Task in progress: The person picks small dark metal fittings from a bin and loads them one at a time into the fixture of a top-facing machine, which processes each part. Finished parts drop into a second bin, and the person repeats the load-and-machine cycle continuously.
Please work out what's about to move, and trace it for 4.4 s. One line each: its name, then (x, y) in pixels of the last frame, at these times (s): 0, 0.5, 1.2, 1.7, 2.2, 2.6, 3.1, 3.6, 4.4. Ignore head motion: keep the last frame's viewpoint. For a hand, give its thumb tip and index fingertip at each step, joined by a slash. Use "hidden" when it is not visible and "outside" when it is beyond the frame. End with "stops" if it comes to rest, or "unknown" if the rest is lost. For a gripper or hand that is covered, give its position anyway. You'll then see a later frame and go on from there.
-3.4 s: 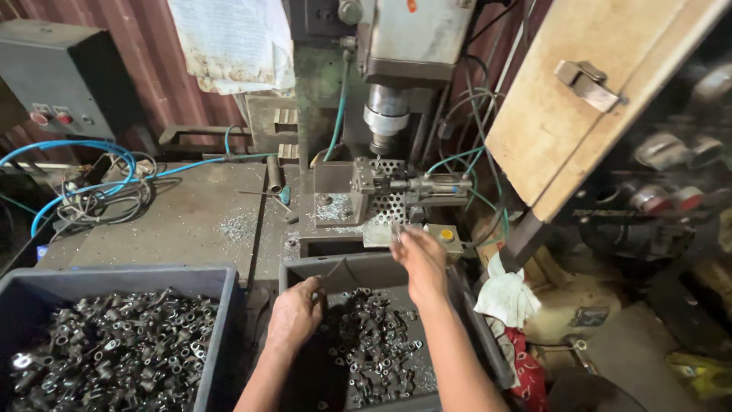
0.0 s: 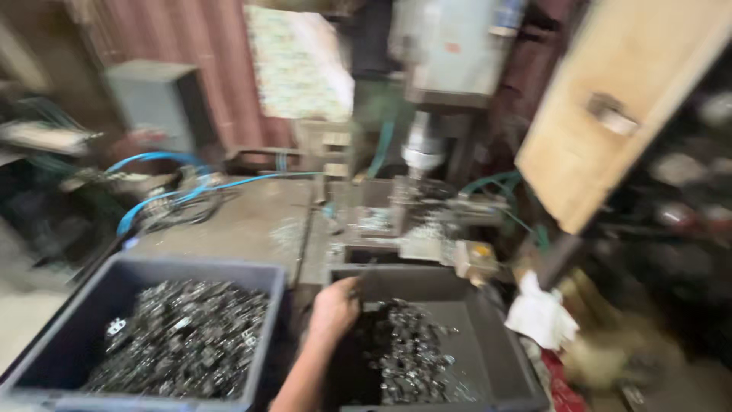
thin flat metal strip tool: (365, 271) (299, 287) (213, 308) (211, 308) (353, 301) (433, 313) hidden hidden (365, 287)
small dark metal fitting: hidden hidden hidden hidden (365, 341) (435, 344) (435, 355) (428, 355) (423, 354)
left hand: (350, 293)/(355, 279) (276, 304)/(279, 290) (204, 337)/(200, 353) (198, 344)/(195, 351) (358, 344)/(354, 337) (419, 343)/(416, 333) (384, 211)/(378, 209) (386, 201)/(387, 205) (353, 301)/(351, 294)

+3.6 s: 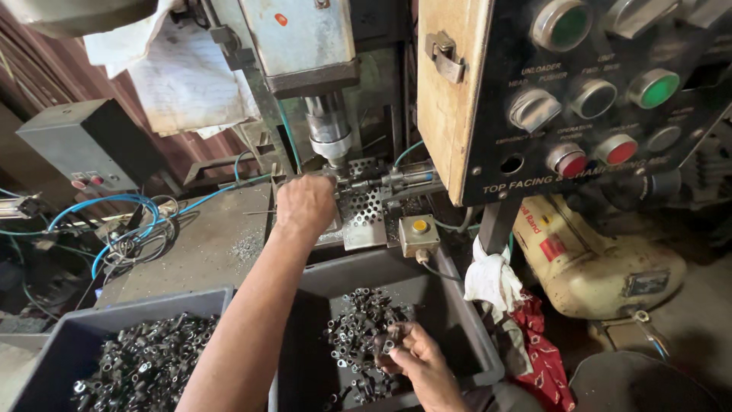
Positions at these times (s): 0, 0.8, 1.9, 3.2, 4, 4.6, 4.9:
thin flat metal strip tool: hidden (329, 283) (340, 283) hidden hidden (181, 331) (321, 295)
small dark metal fitting: (390, 342) (384, 342) (374, 189) (342, 181) stops
small dark metal fitting: hidden hidden hidden hidden hidden (201, 352) (336, 331)
left hand: (319, 193)/(324, 196) (319, 300)/(316, 293) (331, 305)/(330, 290) (271, 305)/(272, 290) (206, 374)/(208, 382) (203, 355)/(200, 351) (329, 338)/(330, 328)
right hand: (392, 352)/(390, 333) (401, 339)/(394, 334) (389, 183)/(391, 182) (410, 341)/(419, 306) (416, 339)/(425, 308) (411, 341)/(415, 316) (409, 345)/(410, 320)

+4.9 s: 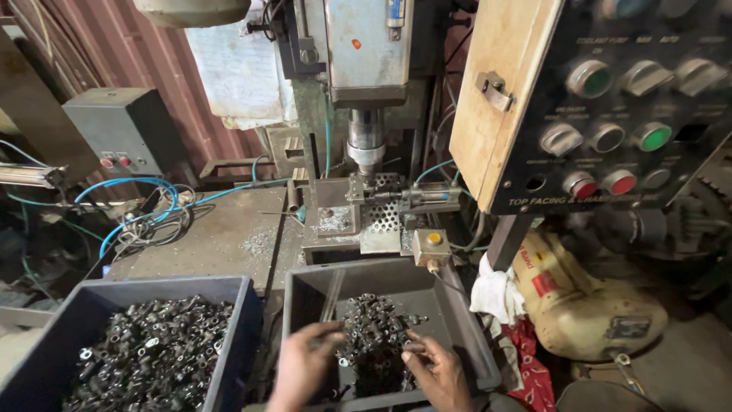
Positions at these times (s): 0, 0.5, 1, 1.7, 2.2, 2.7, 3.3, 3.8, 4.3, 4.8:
thin flat metal strip tool: (332, 298) (406, 300) (366, 327) (366, 341) (350, 328) hidden hidden hidden (342, 285) (344, 284)
small dark metal fitting: (342, 333) (419, 336) (425, 340) (420, 333) (461, 316) (468, 315) (464, 317) (462, 314) (408, 269) (377, 205)
left hand: (335, 339)/(336, 330) (408, 343)/(408, 331) (347, 367)/(362, 347) (348, 381)/(356, 355) (336, 355)/(346, 334) (342, 217)/(347, 214) (352, 207)/(349, 213) (351, 226)/(349, 222) (327, 307)/(329, 295) (331, 307)/(331, 290)
right hand: (408, 356)/(410, 333) (415, 355)/(412, 338) (420, 356)/(417, 335) (446, 341)/(443, 328) (473, 328)/(474, 317) (468, 337)/(469, 327) (468, 343)/(469, 332) (472, 336)/(472, 326) (441, 285)/(436, 279) (405, 206)/(407, 205)

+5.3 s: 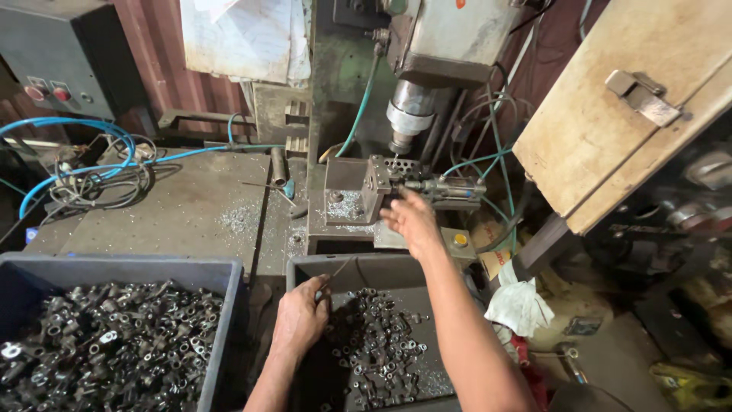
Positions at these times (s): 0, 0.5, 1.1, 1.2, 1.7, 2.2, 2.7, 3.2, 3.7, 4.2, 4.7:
thin flat metal strip tool: (337, 271) (336, 270) (323, 255) (288, 271) hidden hidden hidden (131, 300) (427, 287) (437, 316) (373, 275)
small dark metal fitting: hidden hidden hidden hidden hidden hidden hidden (168, 332) (434, 332) (445, 332) (456, 322)
left hand: (325, 294)/(326, 275) (323, 293)/(324, 273) (307, 283)/(307, 269) (279, 287)/(282, 272) (173, 340)/(172, 348) (194, 345)/(187, 350) (186, 347)/(192, 344) (167, 337)/(157, 327) (424, 343)/(427, 321) (415, 366)/(427, 340) (350, 297)/(360, 278)
right hand: (396, 203)/(398, 191) (447, 248)/(458, 225) (431, 333)/(452, 302) (435, 331)/(454, 302) (453, 332)/(456, 309) (446, 334)/(446, 315) (456, 331)/(451, 312) (449, 335)/(446, 314) (439, 330)/(428, 323) (450, 336)/(445, 325) (448, 333)/(456, 317)

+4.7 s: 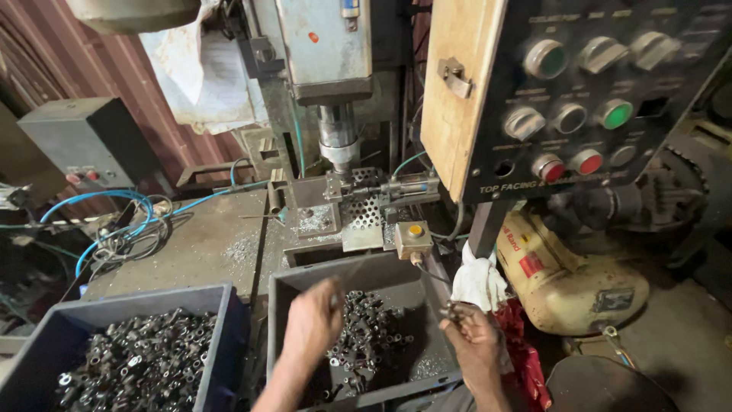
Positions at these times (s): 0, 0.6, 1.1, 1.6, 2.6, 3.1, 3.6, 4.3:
thin flat metal strip tool: (351, 278) hidden hidden hidden (327, 282) stops
small dark metal fitting: (451, 312) (448, 309) (447, 310) (445, 309) (356, 224) (352, 197) (346, 188) (346, 188)
left hand: (332, 301)/(340, 283) (325, 205)/(324, 209) (331, 203)/(329, 206) (332, 200)/(332, 205) (315, 306)/(316, 291) (316, 303)/(317, 288) (316, 302)/(317, 291) (316, 299)/(316, 284)
right hand: (444, 324)/(450, 307) (453, 327)/(453, 319) (456, 330)/(456, 323) (457, 328)/(457, 320) (386, 225)/(386, 221) (379, 194)/(381, 192) (388, 218)/(389, 207) (410, 237)/(419, 215)

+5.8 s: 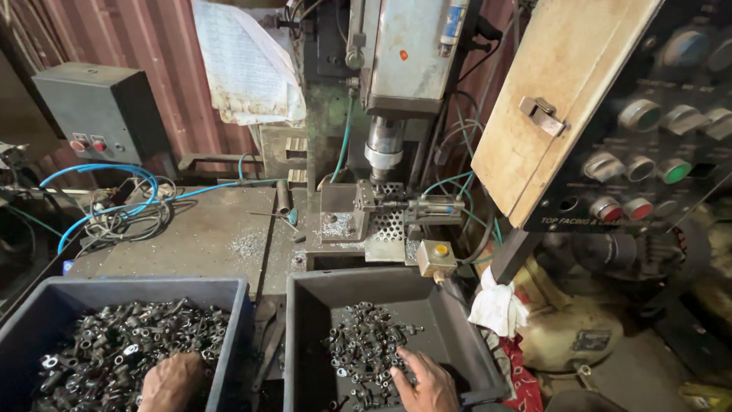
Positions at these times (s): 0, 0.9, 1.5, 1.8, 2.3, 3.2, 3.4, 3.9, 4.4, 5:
thin flat metal strip tool: hidden (157, 334) (163, 305) (337, 288) (409, 335) hidden hidden hidden hidden hidden
small dark metal fitting: hidden hidden hidden (357, 342) (409, 353) (449, 339) (450, 340) (449, 343) (452, 342) (453, 338)
left hand: (197, 368)/(193, 374) (175, 358)/(172, 373) (200, 339)/(188, 344) (353, 348)/(346, 337) (391, 386)/(402, 364) (349, 215)/(348, 220) (352, 211)/(349, 215) (356, 210)/(352, 215) (355, 213)/(353, 215) (348, 231)/(345, 227)
right hand: (394, 370)/(401, 349) (393, 371)/(398, 350) (388, 371)/(392, 350) (398, 357)/(388, 357) (413, 353)/(409, 345) (455, 348)/(455, 337) (454, 350)/(455, 342) (455, 354)/(456, 345) (458, 352)/(458, 343) (460, 348)/(459, 340)

